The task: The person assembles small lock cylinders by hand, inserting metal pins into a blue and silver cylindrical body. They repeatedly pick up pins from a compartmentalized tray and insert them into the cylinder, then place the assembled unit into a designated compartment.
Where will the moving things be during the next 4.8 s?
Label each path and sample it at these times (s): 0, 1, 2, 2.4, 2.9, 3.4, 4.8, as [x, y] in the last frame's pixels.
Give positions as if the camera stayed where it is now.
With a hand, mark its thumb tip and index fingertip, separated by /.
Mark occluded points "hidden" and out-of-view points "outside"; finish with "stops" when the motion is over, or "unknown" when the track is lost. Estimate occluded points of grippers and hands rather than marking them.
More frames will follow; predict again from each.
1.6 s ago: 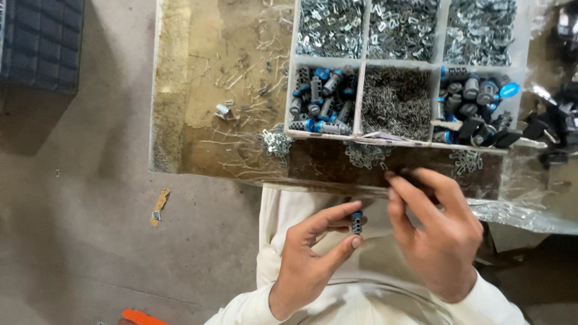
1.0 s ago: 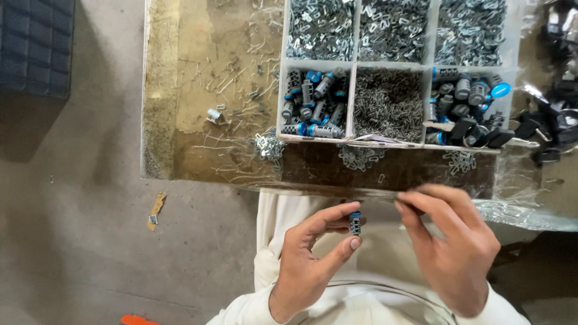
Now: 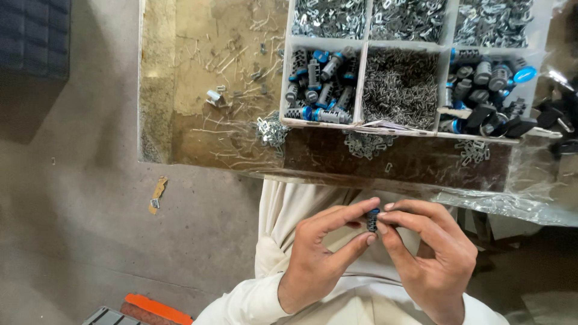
grey lock cylinder with blue cap: [372, 220] [378, 219] [386, 224] [385, 223] [380, 221] [365, 217] [294, 196]
left hand: [373, 240]/[374, 201] [378, 241]/[376, 200] [388, 246]/[387, 207] [389, 244]/[388, 207] [383, 241]/[381, 202] [367, 238]/[367, 199] [299, 214]/[292, 179]
right hand: [384, 225]/[389, 212] [392, 221]/[398, 204] [469, 191]/[478, 173] [407, 228]/[415, 215] [397, 232]/[403, 219] [386, 220]/[387, 204] [315, 181]/[308, 155]

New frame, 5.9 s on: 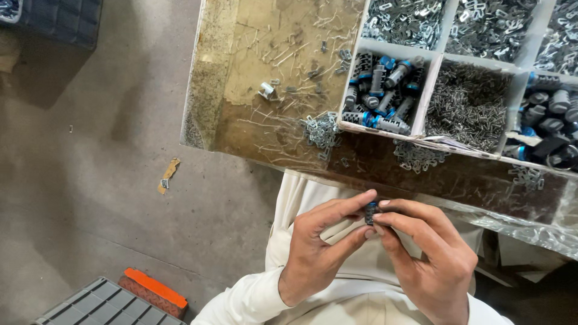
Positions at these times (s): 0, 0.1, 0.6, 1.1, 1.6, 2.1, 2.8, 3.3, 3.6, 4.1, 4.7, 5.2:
grey lock cylinder with blue cap: [371, 213] [368, 212] [331, 195] [370, 211] [381, 219] [403, 235] [396, 239] hidden hidden hidden hidden hidden
grey lock cylinder with blue cap: [397, 74] [397, 74] [397, 74] [397, 74] [397, 74] [397, 74] [397, 74] [397, 74] [397, 74] [398, 142] [399, 227] [492, 97]
bunch of black-headed keys: [555, 151] [555, 151] [555, 151] [555, 151] [555, 151] [555, 151] [456, 248] [410, 256] hidden hidden hidden hidden
left hand: [371, 232]/[371, 191] [369, 231]/[369, 191] [337, 213]/[329, 176] [374, 233]/[370, 192] [383, 239]/[381, 195] [391, 245]/[397, 225] [391, 252]/[392, 230] [392, 253]/[384, 210] [367, 221]/[366, 197] [380, 235]/[383, 213] [402, 240]/[408, 205] [501, 113]/[542, 53]
right hand: [379, 224]/[384, 210] [378, 226]/[380, 209] [357, 193]/[356, 173] [389, 222]/[396, 208] [399, 229]/[399, 212] [408, 242]/[413, 220] [461, 238]/[455, 224] [397, 262]/[392, 239] [486, 199]/[494, 170] [385, 79]/[387, 57] [407, 250]/[396, 203] [480, 133]/[498, 104]

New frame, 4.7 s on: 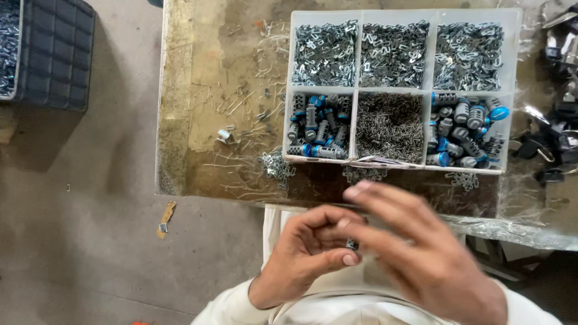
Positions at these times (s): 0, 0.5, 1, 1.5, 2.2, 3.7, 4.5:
grey lock cylinder with blue cap: [352, 243] [412, 117] [408, 131] [404, 126] stops
left hand: [356, 254]/[362, 220] [411, 136]/[428, 86] [396, 151]/[417, 113] [396, 149]/[415, 108] stops
right hand: [364, 262]/[344, 222] [411, 148]/[418, 123] [419, 149]/[425, 131] [415, 151]/[422, 133] [414, 150]/[424, 139] [419, 147]/[428, 139] [418, 145]/[427, 134]

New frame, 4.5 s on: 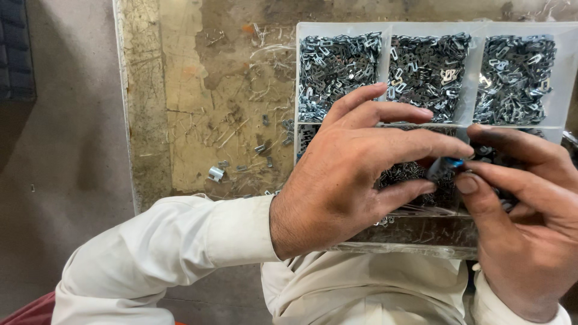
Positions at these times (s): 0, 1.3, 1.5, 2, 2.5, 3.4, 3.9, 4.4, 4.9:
grey lock cylinder with blue cap: [444, 170] [441, 172] [442, 173] [441, 173] [435, 158] [440, 171] [439, 151] outside [412, 315]
left hand: [430, 196]/[465, 152] [427, 203]/[456, 152] [428, 204]/[455, 150] [427, 202]/[454, 151] [428, 187]/[454, 135] [428, 201]/[450, 148] [432, 170]/[466, 125] outside/[450, 321] outside/[411, 297]
right hand: [454, 177]/[467, 164] [462, 173]/[470, 173] [452, 176]/[468, 176] [456, 174]/[469, 174] [436, 189]/[448, 172] [449, 177]/[459, 180] [490, 189]/[491, 180] outside outside

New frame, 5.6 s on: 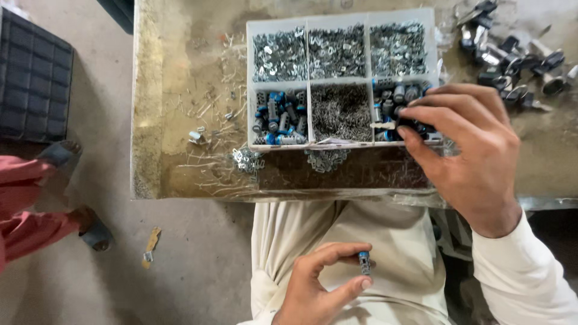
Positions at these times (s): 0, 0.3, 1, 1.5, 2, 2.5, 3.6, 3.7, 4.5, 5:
grey lock cylinder with blue cap: [364, 263] [353, 248] [333, 234] [344, 227] [353, 233] [353, 235] [355, 230] [354, 229] [334, 227] [272, 222]
left hand: [367, 285]/[364, 250] [359, 266]/[355, 231] [340, 250]/[333, 219] [349, 247]/[341, 213] [357, 250]/[351, 214] [359, 256]/[352, 220] [361, 249]/[353, 214] [360, 248]/[351, 213] [339, 246]/[333, 210] [279, 236]/[268, 208]
right hand: [406, 129]/[411, 113] [427, 170]/[427, 159] [363, 196]/[361, 175] [360, 231]/[363, 215] [363, 237]/[365, 224] [414, 198]/[418, 182] [368, 235]/[372, 220] [372, 235]/[375, 220] [351, 224]/[347, 210] [279, 199]/[265, 177]

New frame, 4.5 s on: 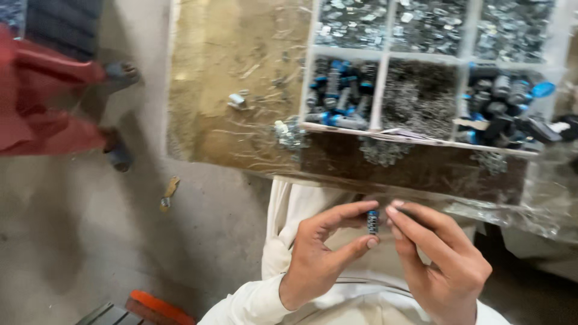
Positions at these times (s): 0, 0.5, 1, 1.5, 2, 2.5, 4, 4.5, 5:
grey lock cylinder with blue cap: [372, 222] [302, 205] [354, 215] [367, 222] [360, 218] [362, 217] [381, 222] [382, 227] [388, 229]
left hand: [375, 244]/[373, 204] [308, 220]/[299, 189] [360, 235]/[352, 198] [370, 243]/[367, 202] [364, 239]/[359, 201] [366, 238]/[361, 200] [384, 242]/[382, 203] [387, 248]/[383, 209] [392, 250]/[388, 212]
right hand: [395, 224]/[394, 207] [317, 182]/[307, 155] [371, 221]/[373, 205] [379, 231]/[383, 218] [398, 193]/[399, 174] [407, 190]/[409, 171] [393, 232]/[396, 217] [494, 204]/[505, 187] [466, 216]/[474, 203]

